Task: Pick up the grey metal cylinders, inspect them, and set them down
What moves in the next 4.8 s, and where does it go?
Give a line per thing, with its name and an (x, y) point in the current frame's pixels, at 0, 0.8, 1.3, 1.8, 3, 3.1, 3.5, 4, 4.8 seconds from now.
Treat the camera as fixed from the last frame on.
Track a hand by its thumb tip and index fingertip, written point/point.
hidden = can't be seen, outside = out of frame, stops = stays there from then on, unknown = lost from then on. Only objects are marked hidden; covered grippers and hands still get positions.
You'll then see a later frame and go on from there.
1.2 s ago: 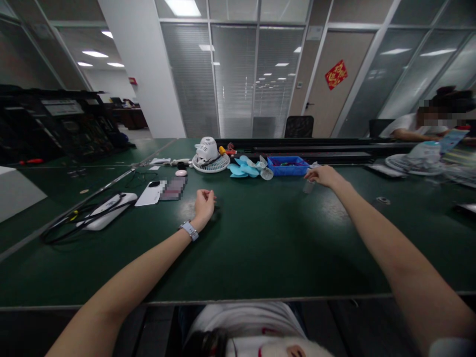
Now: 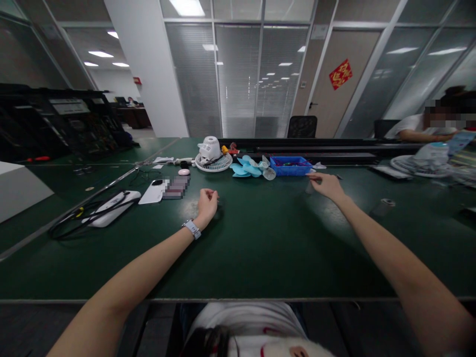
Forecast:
grey metal cylinder: (311, 186) (312, 185) (252, 206) (252, 207) (310, 188) (315, 187) stops
small black screw: hidden hidden (252, 199) hidden (237, 210) (237, 210) hidden hidden (317, 183)
left hand: (216, 192)/(213, 192) (212, 191)/(208, 190) (247, 200)/(250, 197) (249, 194)/(250, 194) (206, 183)/(210, 191) (205, 184)/(210, 191) (207, 185)/(211, 192) stops
right hand: (313, 181)/(308, 175) (301, 182)/(306, 179) (248, 214)/(248, 204) (249, 214)/(248, 204) (291, 188)/(298, 176) (264, 200)/(261, 191) (250, 202)/(247, 202) (316, 178)/(315, 179) (308, 188)/(315, 185)

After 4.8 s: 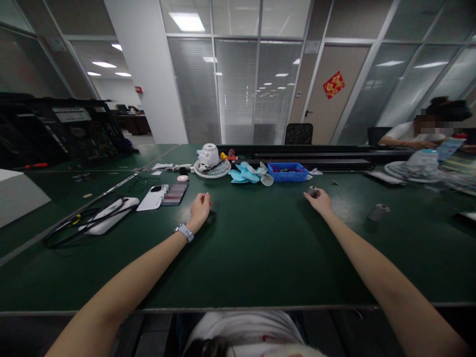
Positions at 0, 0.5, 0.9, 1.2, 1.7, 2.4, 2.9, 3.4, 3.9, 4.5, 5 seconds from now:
grey metal cylinder: (312, 194) (311, 192) (272, 195) (249, 210) (248, 210) (277, 192) (313, 192) stops
small black screw: (313, 189) (312, 187) (273, 189) hidden hidden hidden (233, 215) hidden hidden hidden hidden
left hand: (208, 193)/(210, 199) (208, 194)/(210, 199) (213, 194)/(213, 197) (245, 206)/(248, 203) (249, 200)/(247, 196) (233, 213)/(229, 202) (213, 194)/(210, 197) (214, 197)/(211, 199) stops
right hand: (304, 194)/(311, 191) (305, 192)/(313, 191) (269, 197)/(271, 192) (243, 218)/(244, 208) (243, 219)/(245, 209) (271, 196)/(275, 190) (304, 190)/(317, 184) (234, 222)/(226, 216) (277, 191)/(273, 187) (315, 185)/(313, 182) (314, 186)/(312, 183)

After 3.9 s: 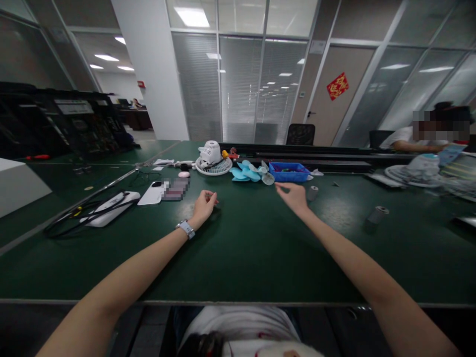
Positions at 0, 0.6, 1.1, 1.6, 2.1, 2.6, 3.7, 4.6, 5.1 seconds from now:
grey metal cylinder: (312, 193) (312, 193) (312, 193) (312, 193) (312, 192) (253, 202) (254, 203) (313, 192) (313, 192)
small black screw: hidden hidden hidden hidden (312, 188) (254, 196) hidden (233, 212) (233, 212)
left hand: (216, 194)/(213, 196) (217, 195)/(214, 196) (217, 195)/(214, 196) (216, 195)/(213, 196) (208, 196)/(200, 191) (228, 197)/(228, 194) (234, 213)/(233, 197) (213, 194)/(210, 195) (214, 196)/(212, 196)
right hand: (278, 189)/(274, 186) (316, 185)/(314, 182) (314, 186)/(313, 182) (313, 185)/(321, 182) (305, 192)/(313, 190) (250, 204)/(252, 196) (253, 205)/(254, 197) (244, 213)/(237, 207) (283, 192)/(275, 189)

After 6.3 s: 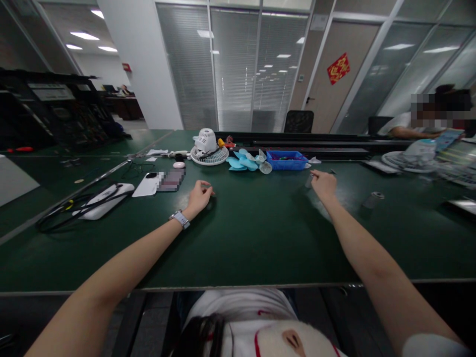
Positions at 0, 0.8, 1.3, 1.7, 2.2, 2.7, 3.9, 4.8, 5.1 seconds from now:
grey metal cylinder: (309, 180) (309, 180) (311, 180) (311, 180) (253, 187) (246, 193) (312, 179) stops
small black screw: (231, 202) (231, 202) (311, 175) (312, 175) (254, 181) hidden (230, 199) hidden hidden
left hand: (211, 188)/(209, 185) (211, 189)/(208, 185) (211, 188)/(208, 185) (211, 188)/(208, 184) (227, 187)/(226, 184) (247, 189)/(246, 180) (212, 184)/(211, 184) stops
right hand: (315, 176)/(311, 171) (307, 176)/(319, 167) (306, 180)/(315, 178) (306, 180)/(314, 178) (249, 190)/(253, 183) (239, 199)/(243, 192) (305, 178)/(324, 170) (297, 174)/(290, 168) (317, 174)/(312, 169)

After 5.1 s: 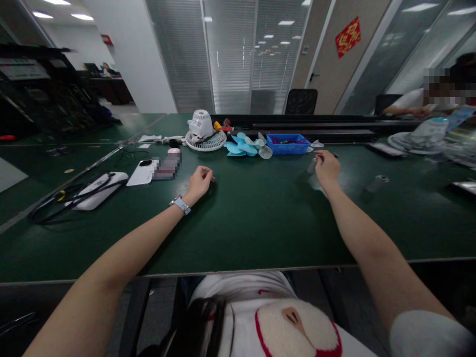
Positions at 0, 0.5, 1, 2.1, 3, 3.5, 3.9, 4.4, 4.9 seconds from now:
grey metal cylinder: (312, 166) (312, 166) (315, 165) (246, 178) (249, 179) (305, 157) (318, 162) stops
small black screw: hidden hidden (315, 161) hidden hidden (229, 184) (229, 184) hidden hidden
left hand: (211, 172)/(211, 172) (212, 172)/(210, 172) (205, 171)/(204, 169) (229, 173)/(222, 164) (232, 180)/(226, 169) (217, 170)/(215, 169) (198, 168)/(195, 166) (202, 170)/(199, 168) (202, 170)/(197, 168)
right hand: (319, 158)/(315, 153) (315, 159)/(318, 152) (306, 166)/(316, 163) (240, 183)/(244, 176) (239, 185)/(245, 177) (294, 158)/(301, 156) (305, 160)/(324, 153) (238, 189)/(231, 189) (319, 157)/(314, 151)

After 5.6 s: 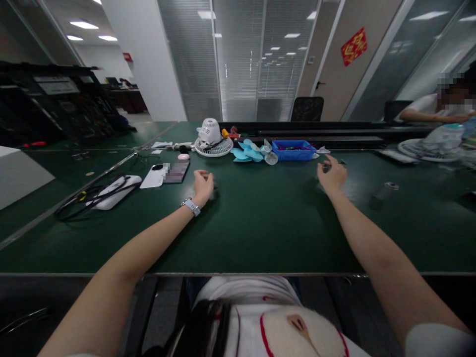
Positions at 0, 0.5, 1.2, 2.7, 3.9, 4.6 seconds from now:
grey metal cylinder: (325, 167) (324, 171) (316, 167) (267, 174) (317, 171) (317, 171)
left hand: (211, 175)/(206, 172) (211, 175)/(206, 172) (209, 173)/(205, 172) (240, 188)/(235, 176) (210, 176)/(215, 179) (212, 176)/(217, 179)
right hand: (320, 165)/(327, 156) (316, 171)/(326, 170) (307, 168)/(316, 166) (262, 177)/(267, 171) (253, 191)/(241, 191) (326, 162)/(321, 159)

